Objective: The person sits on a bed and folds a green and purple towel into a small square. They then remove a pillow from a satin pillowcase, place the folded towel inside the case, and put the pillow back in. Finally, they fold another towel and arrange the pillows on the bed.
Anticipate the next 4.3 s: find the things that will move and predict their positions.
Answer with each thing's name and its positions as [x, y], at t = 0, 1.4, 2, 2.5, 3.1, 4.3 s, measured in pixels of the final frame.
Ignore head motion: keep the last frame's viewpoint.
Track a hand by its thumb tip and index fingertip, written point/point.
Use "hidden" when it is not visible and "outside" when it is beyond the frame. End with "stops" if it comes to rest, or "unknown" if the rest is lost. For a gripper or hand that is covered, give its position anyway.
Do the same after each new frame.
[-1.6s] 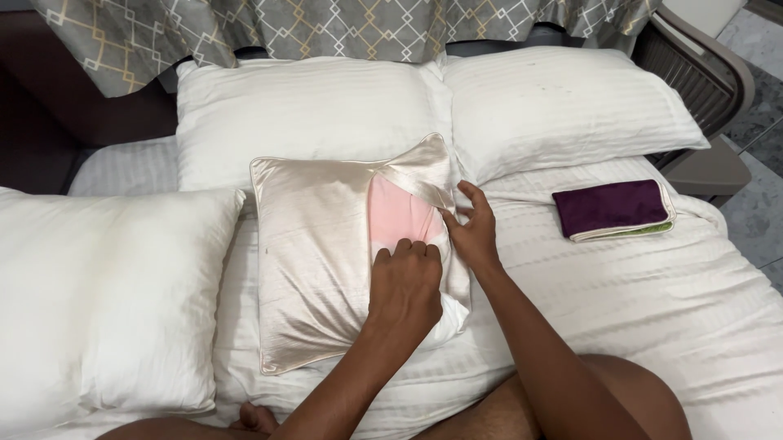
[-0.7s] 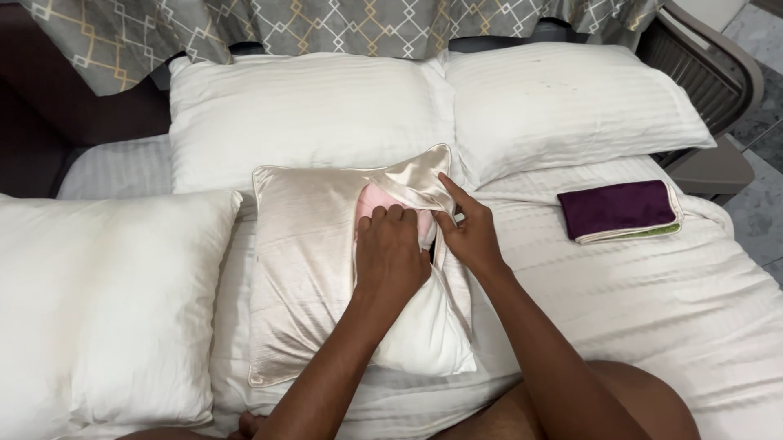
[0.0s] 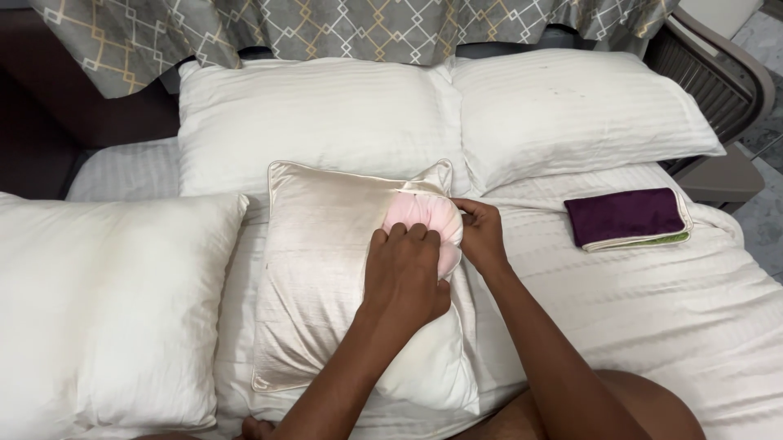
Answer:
cream satin pillowcase: [336, 263] [325, 267] [301, 281] [335, 285] [332, 293] [355, 289]
pink and white pillow: [422, 293] [411, 302] [409, 297] [431, 287] [432, 289] [453, 282]
left hand: [429, 277]/[432, 264] [424, 235]/[423, 201] [367, 210]/[353, 193] [286, 216]/[279, 223] [250, 225]/[250, 236] [340, 230]/[306, 245]
right hand: [450, 219]/[443, 201] [429, 240]/[435, 221] [397, 250]/[439, 214] [424, 209]/[433, 221] [429, 218]/[431, 212] [451, 207]/[466, 196]

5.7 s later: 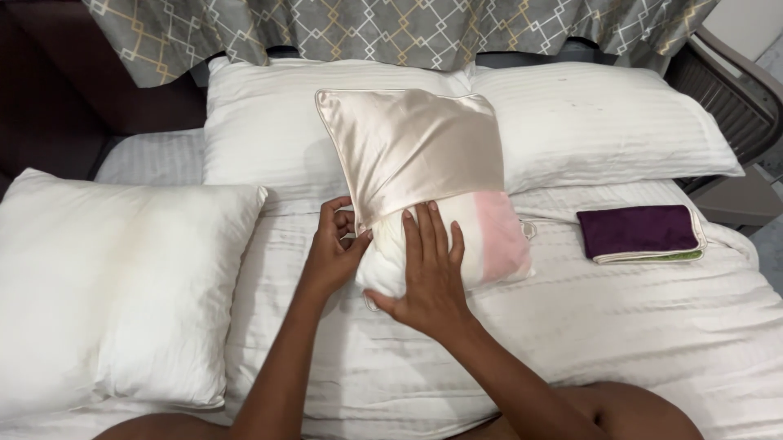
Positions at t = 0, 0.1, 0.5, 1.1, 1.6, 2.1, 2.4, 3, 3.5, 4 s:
pink and white pillow: [453, 235] [457, 234] [459, 235] [457, 235] [453, 241] [459, 244] [459, 244] [457, 247] [458, 252] [458, 254]
left hand: [371, 234]/[354, 201] [368, 233]/[355, 209] [366, 236]/[358, 204] [378, 239]/[367, 209] [360, 223]/[357, 213] [376, 229]/[367, 227] [368, 227]/[359, 229] [371, 233]/[363, 230] [368, 223]/[350, 192] [357, 237]/[341, 176]
right hand: [369, 293]/[410, 215] [384, 285]/[400, 221] [401, 273]/[390, 236] [370, 294]/[398, 233] [391, 287]/[389, 258] [386, 274]/[405, 219] [399, 268]/[398, 249] [377, 273]/[401, 217] [395, 269]/[399, 263] [374, 273]/[383, 252]

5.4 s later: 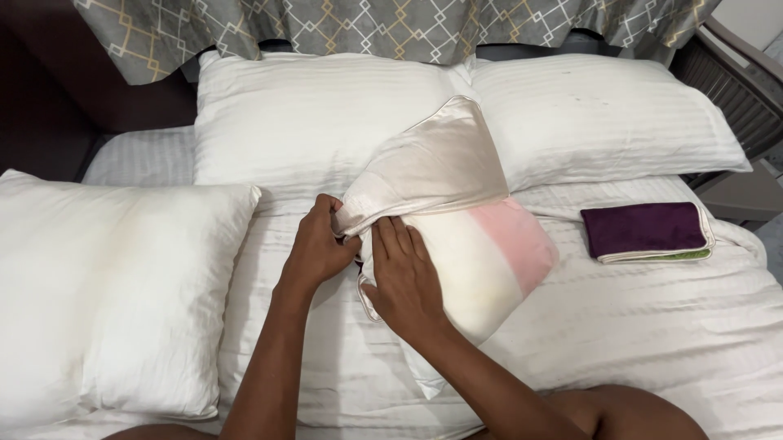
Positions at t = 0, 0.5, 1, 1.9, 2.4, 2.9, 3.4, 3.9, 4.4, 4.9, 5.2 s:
cream satin pillowcase: [428, 169] [414, 168] [429, 170] [430, 170] [431, 170] [430, 165] [432, 187] [474, 202] [494, 188] [475, 174] [488, 186]
pink and white pillow: [460, 263] [462, 265] [464, 269] [462, 278] [461, 280] [450, 281] [412, 296] [414, 311] [416, 302] [419, 299] [388, 296]
left hand: [357, 240]/[340, 210] [348, 234]/[338, 186] [347, 230]/[347, 209] [343, 235]/[360, 223] [342, 227]/[336, 209] [342, 220]/[349, 248] [329, 195]/[319, 205] [369, 220]/[357, 194] [369, 225]/[355, 196] [358, 214]/[340, 187] [325, 194]/[298, 166]
right hand: [364, 286]/[377, 225] [394, 269]/[388, 265] [390, 285]/[385, 257] [394, 277]/[395, 273] [385, 290]/[384, 273] [498, 206]/[518, 200] [463, 227]/[496, 238] [381, 244]/[359, 215] [422, 204]/[431, 179] [498, 202]/[479, 176] [505, 214]/[482, 176]

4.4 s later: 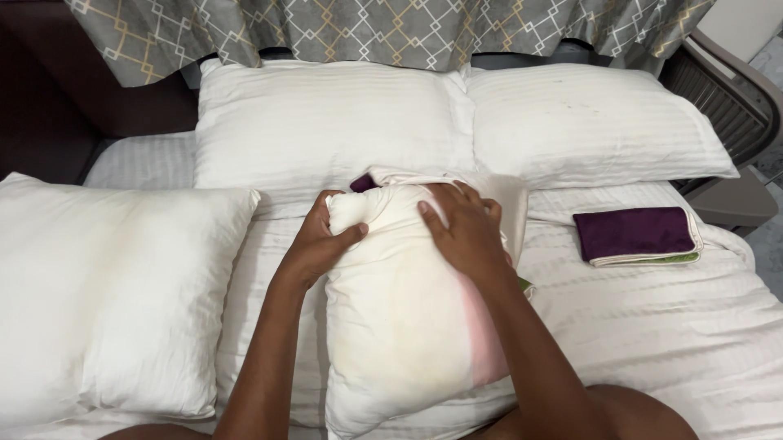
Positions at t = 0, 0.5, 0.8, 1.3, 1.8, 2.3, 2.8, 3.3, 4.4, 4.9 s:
cream satin pillowcase: [489, 193] [471, 180] [484, 192] [475, 185] [479, 211] [477, 225] [482, 231] stops
pink and white pillow: [414, 303] [417, 300] [386, 298] [385, 295] [369, 288] [295, 239] [265, 208] [337, 241] [104, 234] [55, 232]
left hand: [368, 228]/[355, 199] [357, 217]/[340, 191] [325, 197]/[299, 170] [332, 237]/[299, 252] [331, 234]/[313, 222] [247, 214]/[238, 190] [154, 193]/[146, 151] [261, 216]/[223, 205] outside outside
right hand: [420, 207]/[429, 183] [493, 206]/[475, 181] [500, 218]/[478, 181] [466, 212]/[464, 201] [496, 230]/[475, 198] [464, 270]/[442, 253] [447, 207]/[426, 199] [402, 247]/[400, 232] [98, 246]/[148, 244] [205, 228]/[230, 234]

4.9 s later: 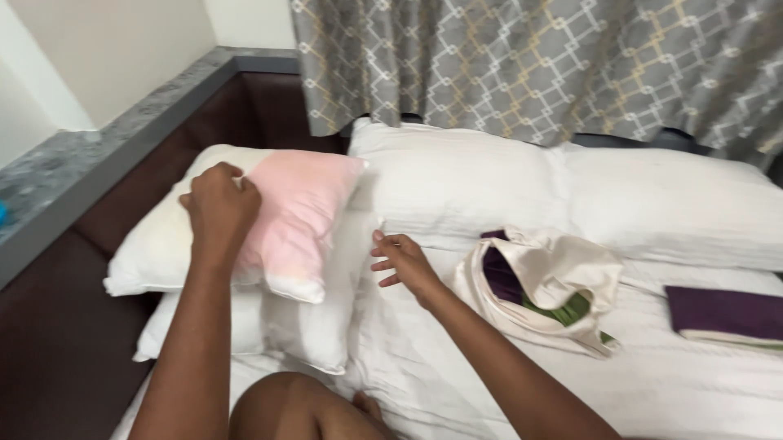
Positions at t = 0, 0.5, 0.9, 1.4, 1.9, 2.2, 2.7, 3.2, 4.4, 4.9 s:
cream satin pillowcase: [541, 288] [541, 288] [534, 290] [529, 292] [513, 314] [516, 310] [518, 348] [507, 348] [496, 324] [488, 321]
pink and white pillow: [251, 222] [287, 213] stops
left hand: [244, 186]/[236, 177] [471, 233]/[470, 228] [461, 282]/[447, 271] [470, 273]/[459, 285] [426, 326]/[415, 331] [447, 290]/[436, 299] [436, 339]/[420, 354] [455, 260]/[452, 265] [508, 301]/[504, 266] [468, 265]/[452, 241]
right hand: [376, 235]/[379, 245] [570, 276]/[556, 286] [620, 321]/[625, 336] [578, 312]/[591, 328] [574, 357]/[599, 372] [592, 341]/[604, 345] [599, 370]/[617, 376] [603, 287]/[598, 296] [539, 278]/[540, 258] [531, 276]/[552, 256]

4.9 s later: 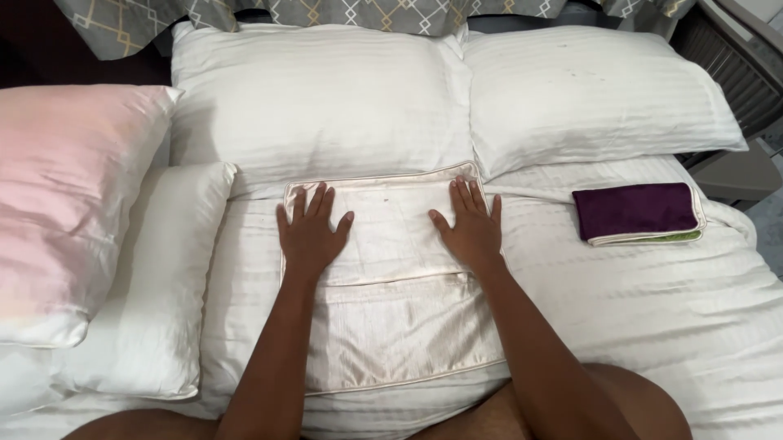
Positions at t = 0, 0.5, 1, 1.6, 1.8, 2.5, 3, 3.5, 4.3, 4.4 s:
left hand: [355, 216]/[331, 188] [370, 221]/[355, 194] [387, 226]/[392, 251] [347, 312]/[338, 291] [342, 300]/[335, 292] [390, 305]/[389, 324] [386, 308]/[376, 348] [362, 321]/[318, 377] [293, 313]/[287, 322] [294, 301]/[289, 309]
right hand: [432, 213]/[455, 182] [423, 219]/[444, 186] [411, 219]/[417, 274] [478, 293]/[478, 279] [465, 291]/[466, 277] [391, 296]/[415, 332] [431, 308]/[473, 320] [465, 337]/[504, 345] [496, 283]/[503, 275] [497, 266]/[507, 256]

